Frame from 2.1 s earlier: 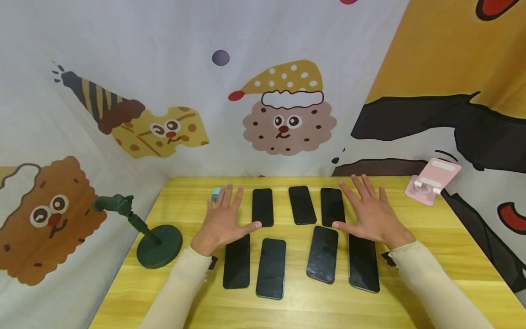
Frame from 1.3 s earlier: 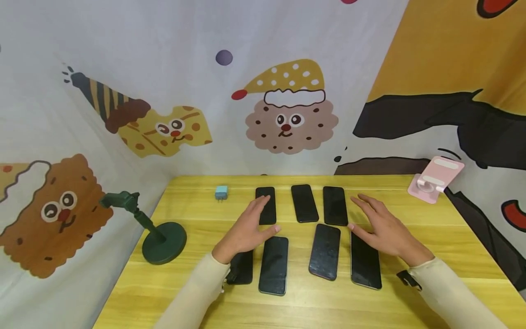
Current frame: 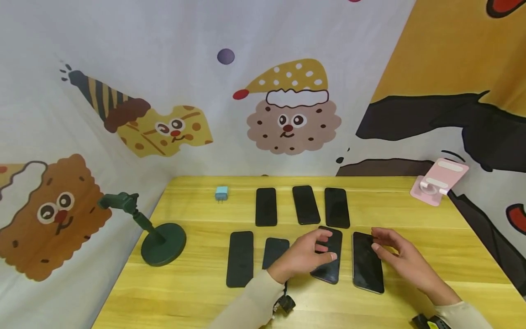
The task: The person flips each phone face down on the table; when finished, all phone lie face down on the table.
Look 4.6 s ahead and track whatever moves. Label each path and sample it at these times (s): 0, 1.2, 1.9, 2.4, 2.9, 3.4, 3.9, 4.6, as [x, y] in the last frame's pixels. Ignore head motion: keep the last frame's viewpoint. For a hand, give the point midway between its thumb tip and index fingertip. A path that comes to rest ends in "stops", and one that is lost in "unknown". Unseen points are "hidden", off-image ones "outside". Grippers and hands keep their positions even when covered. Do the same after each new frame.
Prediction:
white phone: [367, 262] [368, 261] [366, 258] [368, 256] [377, 257] [382, 256] [378, 257] [371, 261]
left hand: [337, 246] [359, 256] [361, 252] [370, 248] [377, 254] [372, 253] [369, 253] [363, 252]
right hand: [374, 237] [380, 246] [372, 251] [372, 246] [379, 246] [388, 245] [389, 248] [383, 252]

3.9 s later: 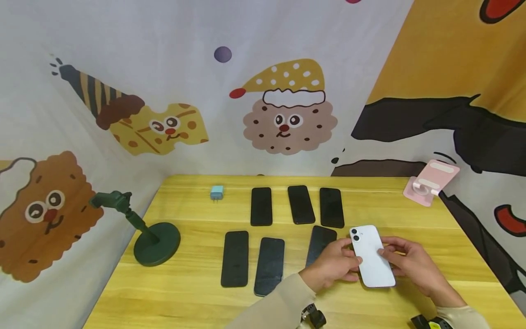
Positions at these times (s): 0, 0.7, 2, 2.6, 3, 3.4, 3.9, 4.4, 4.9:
pink phone: [321, 251] [321, 251] [320, 254] [321, 253] [320, 254] [319, 252] [326, 251] [333, 252] [333, 252]
left hand: [364, 252] [357, 252] [320, 243] [314, 240] [314, 242] [314, 240] [326, 238] [331, 248] [325, 245]
right hand: [383, 247] [377, 252] [338, 244] [333, 246] [329, 246] [325, 247] [328, 242] [336, 242] [341, 243]

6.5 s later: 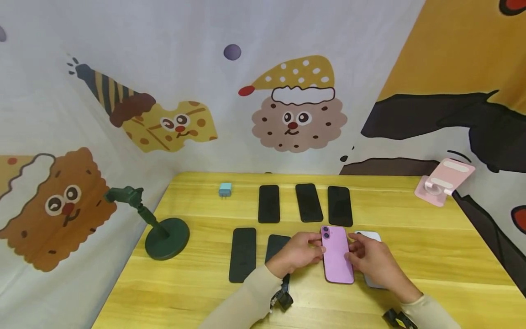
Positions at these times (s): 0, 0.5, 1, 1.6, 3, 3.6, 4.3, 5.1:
teal phone: [277, 258] [277, 258] [277, 258] [277, 258] [280, 258] [285, 253] [293, 254] [294, 253]
left hand: [328, 246] [322, 245] [292, 238] [269, 245] [272, 244] [287, 238] [292, 246] [283, 244]
right hand: [350, 247] [343, 240] [314, 236] [291, 243] [283, 254] [286, 243] [297, 243] [302, 242]

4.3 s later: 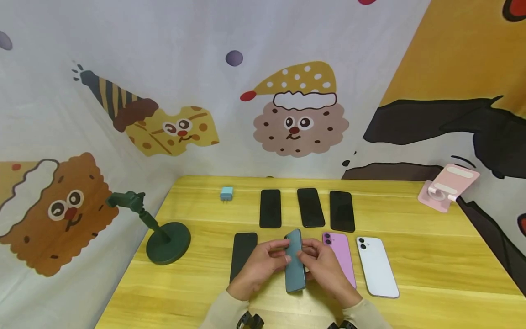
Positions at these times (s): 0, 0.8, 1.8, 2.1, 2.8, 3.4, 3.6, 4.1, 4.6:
left hand: [293, 252] [284, 250] [291, 241] [292, 244] [292, 245] [273, 237] [263, 238] [237, 241] [234, 243]
right hand: [298, 248] [304, 248] [310, 244] [311, 247] [308, 250] [294, 239] [283, 240] [258, 246] [255, 248]

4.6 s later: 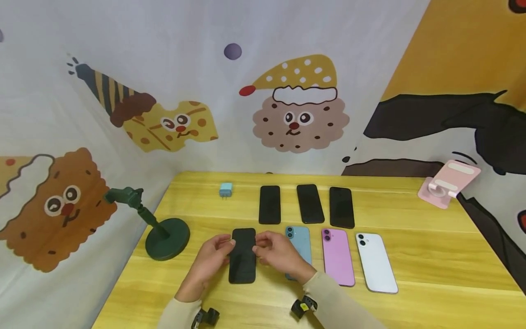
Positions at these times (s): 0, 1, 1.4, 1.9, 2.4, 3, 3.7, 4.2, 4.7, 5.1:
black phone: [242, 255] [253, 252] [260, 251] [266, 253] [265, 253] [265, 251] [263, 252] stops
left hand: [233, 240] [253, 239] [260, 241] [263, 247] [256, 246] [260, 246] [258, 244] [258, 245] stops
right hand: [254, 244] [255, 244] [261, 242] [271, 247] [272, 245] [272, 243] [273, 246] stops

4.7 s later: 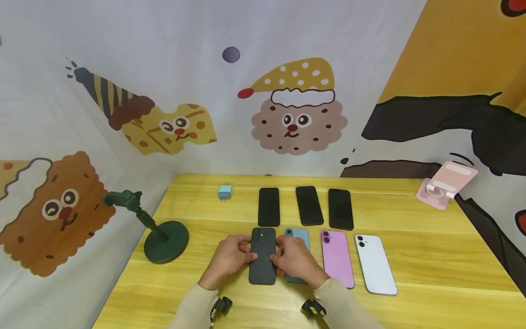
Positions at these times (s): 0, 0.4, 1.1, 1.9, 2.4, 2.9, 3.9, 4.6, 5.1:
black phone: [340, 209] [340, 209] [340, 209] [340, 209] [340, 209] [342, 209] [343, 208] [350, 210] [354, 211]
left hand: [257, 250] [256, 250] [265, 237] [310, 211] [332, 205] [337, 204] [336, 201] [353, 208] [348, 209]
right hand: [273, 252] [273, 251] [276, 239] [320, 208] [340, 197] [349, 202] [347, 204] [351, 202] [360, 202]

